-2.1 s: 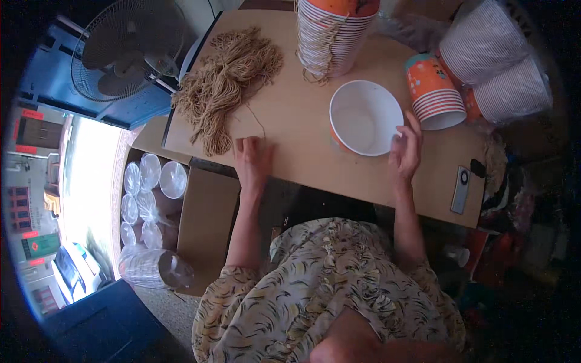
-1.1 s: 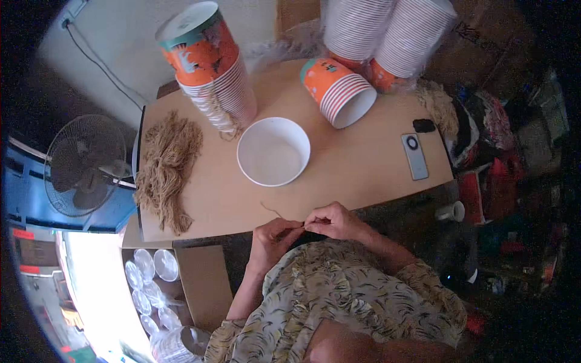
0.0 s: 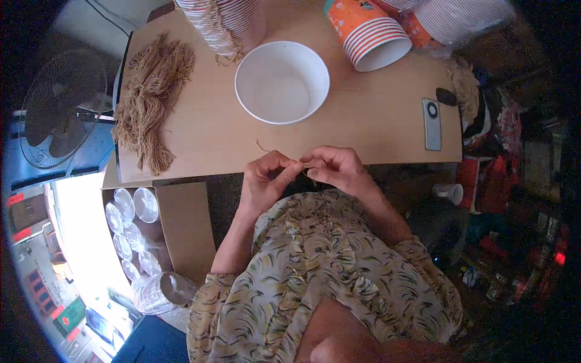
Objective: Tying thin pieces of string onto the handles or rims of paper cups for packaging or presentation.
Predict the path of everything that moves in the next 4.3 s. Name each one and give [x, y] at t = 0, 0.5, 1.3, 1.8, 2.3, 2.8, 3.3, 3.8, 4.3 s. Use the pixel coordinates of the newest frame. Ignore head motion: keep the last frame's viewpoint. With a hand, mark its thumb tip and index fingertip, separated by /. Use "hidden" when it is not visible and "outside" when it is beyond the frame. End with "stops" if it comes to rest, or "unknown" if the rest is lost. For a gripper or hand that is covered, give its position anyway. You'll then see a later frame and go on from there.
white-lined orange paper cup: [282, 83] [282, 83] [282, 83] [287, 115] [288, 116] [289, 115] [283, 102] [278, 95] [279, 96]
piece of twine: [296, 163] [295, 169] [310, 158] [301, 146] [305, 150] [306, 152] [306, 139] [310, 153] [298, 160]
left hand: [299, 167]/[297, 170] [305, 173]/[303, 173] [263, 130]/[266, 120] [277, 165]/[284, 156] [279, 168]/[286, 157] [281, 168]/[288, 157] [283, 153]/[295, 142] [285, 141]/[293, 134] [283, 142]/[291, 132]
right hand: [314, 169]/[303, 163] [314, 175]/[309, 176] [311, 108]/[310, 109] [305, 146]/[305, 148] [309, 150]/[305, 151] [310, 151]/[308, 150] [309, 140]/[306, 140] [323, 130]/[323, 121] [305, 148]/[304, 150]

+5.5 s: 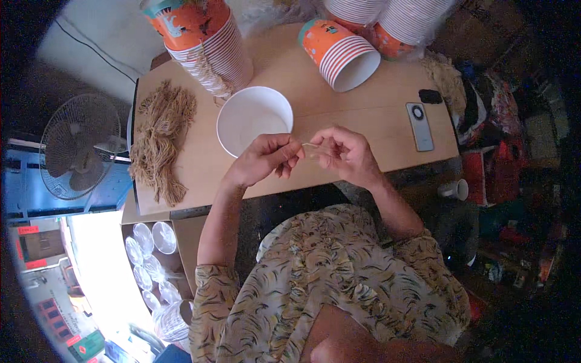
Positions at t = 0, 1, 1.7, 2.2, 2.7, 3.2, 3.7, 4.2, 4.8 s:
piece of twine: [307, 144] [299, 145] [291, 146] [287, 144] [290, 144] [293, 144] [294, 150] stops
left hand: [297, 143]/[299, 159] [292, 150]/[295, 147] [280, 149]/[279, 144] [281, 143]/[282, 141] [284, 145]/[287, 143] [288, 148]/[290, 146] [288, 151]/[289, 149] stops
right hand: [320, 151]/[318, 143] [302, 133]/[301, 135] [293, 138]/[294, 143] [293, 153]/[293, 144] [295, 147]/[296, 146] [297, 140]/[300, 147] [297, 143]/[294, 147] [294, 150]/[294, 150] [300, 143]/[295, 147]

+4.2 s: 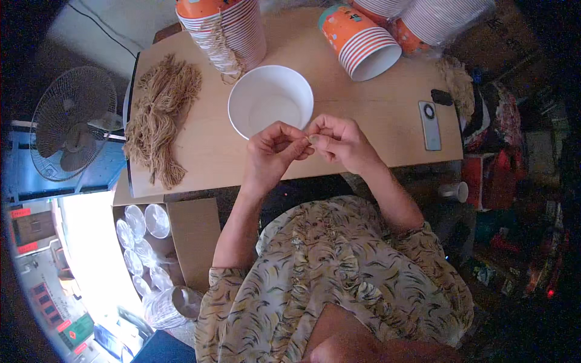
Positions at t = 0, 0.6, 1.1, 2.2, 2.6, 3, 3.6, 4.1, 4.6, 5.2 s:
piece of twine: [309, 138] [311, 138] [312, 139] [315, 169] [323, 176] [309, 145] [318, 110] [310, 88] [306, 85] [301, 156]
left hand: [303, 139]/[303, 136] [303, 141]/[302, 137] [303, 141]/[302, 140] [300, 169]/[304, 164] [296, 151]/[299, 141] [262, 152]/[262, 135] [319, 154]/[325, 147] [272, 167]/[272, 167] [302, 171]/[301, 168] [292, 162]/[291, 158]
right hand: [312, 137]/[311, 137] [319, 130]/[312, 134] [318, 133]/[315, 136] [329, 176]/[333, 172] [351, 206]/[355, 204] [377, 151]/[370, 141] [347, 125]/[327, 123] [340, 124]/[329, 126] [309, 149]/[300, 133] [308, 158]/[309, 155]

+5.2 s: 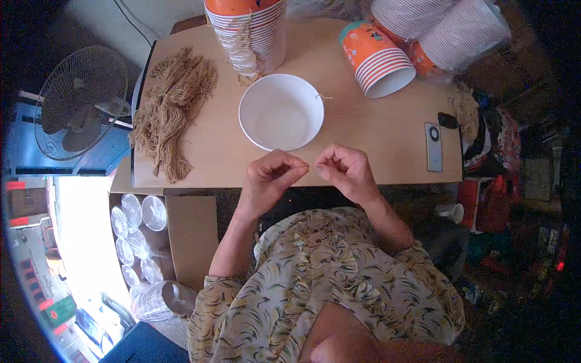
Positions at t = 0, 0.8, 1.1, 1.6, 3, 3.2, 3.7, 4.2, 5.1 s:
white-lined orange paper cup: [281, 112] [284, 114] [285, 112] [284, 136] [285, 121] [285, 111] [279, 108] [283, 109] [289, 110]
piece of twine: [312, 165] [229, 66] [275, 103] [295, 161] [291, 120] [290, 112] [281, 102] [280, 104] [287, 107]
left hand: [303, 170]/[302, 166] [259, 147]/[263, 135] [257, 137]/[260, 128] [265, 183]/[273, 175] [265, 165]/[271, 158] [275, 155]/[278, 144] [290, 149]/[290, 129] [291, 151]/[291, 122] [288, 152]/[294, 123]
right hand: [319, 169]/[320, 166] [238, 60]/[241, 56] [274, 113]/[278, 113] [299, 159]/[305, 155] [307, 163]/[310, 160] [310, 151]/[307, 149] [304, 143]/[302, 139] [299, 156]/[296, 156] [299, 151]/[289, 155]

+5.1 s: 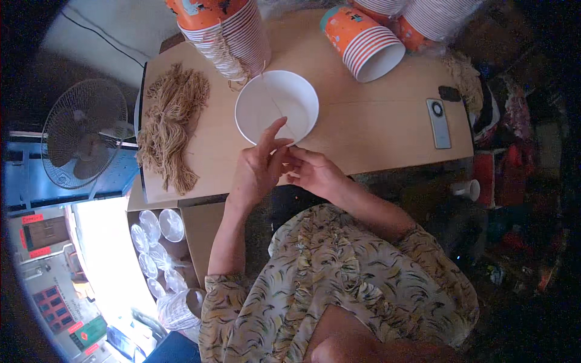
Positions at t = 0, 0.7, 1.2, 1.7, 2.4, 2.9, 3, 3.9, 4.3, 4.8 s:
white-lined orange paper cup: [277, 109] [275, 109] [277, 108] [278, 110] [278, 109] [284, 116] [288, 120] [284, 128] [288, 131] [278, 118]
piece of twine: [277, 105] [275, 108] [276, 107] [280, 107] [277, 109] [297, 133] [294, 129] [286, 137] [293, 126] [276, 120]
left hand: [283, 150]/[284, 120] [282, 152]/[287, 122] [282, 152]/[287, 123] [279, 153]/[289, 125] [283, 153]/[289, 130] [286, 150]/[283, 152] [285, 151]/[284, 154] [275, 155]/[259, 157] [272, 154]/[261, 152] [268, 136]/[260, 132]
right hand: [296, 147]/[286, 152] [297, 147]/[289, 151] [303, 146]/[296, 150] [297, 148]/[289, 153] [303, 151]/[299, 153] [305, 131]/[305, 128] [302, 130]/[302, 128] [295, 125]/[294, 123] [297, 130]/[296, 125] [285, 117]/[284, 112]

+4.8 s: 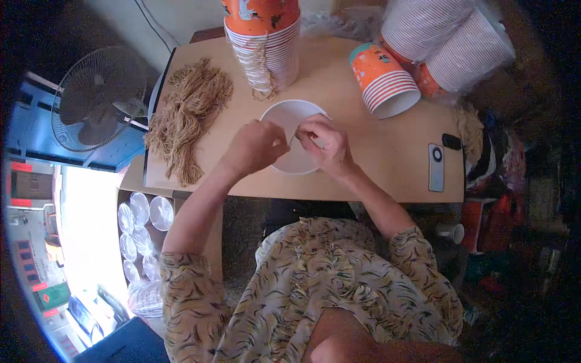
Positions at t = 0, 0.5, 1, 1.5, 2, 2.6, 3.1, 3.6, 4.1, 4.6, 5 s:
white-lined orange paper cup: [295, 136] [308, 125] [308, 128] [307, 130] [307, 132] [307, 135] [319, 150] [319, 151] [319, 151] [324, 151] [326, 151]
piece of twine: [293, 138] [303, 137] [310, 142] [309, 146] [314, 147] [312, 136] [306, 142] [306, 143] [308, 144] stops
left hand: [282, 151]/[275, 145] [298, 131]/[301, 137] [301, 142]/[304, 146] [301, 147]/[306, 152] [303, 148]/[309, 151] [301, 149]/[305, 148] [299, 148]/[301, 144] [302, 150]/[300, 144] [298, 146]/[296, 143] [300, 145]/[303, 144] [302, 147]/[305, 146]
right hand: [302, 137]/[302, 132] [312, 136]/[313, 134] [318, 141]/[314, 139] [315, 143]/[314, 138] [322, 140]/[324, 141] [314, 134]/[315, 135] [307, 135]/[309, 139] [308, 139]/[311, 145] [315, 132]/[311, 133] [313, 156]/[313, 145] [315, 152]/[316, 148]

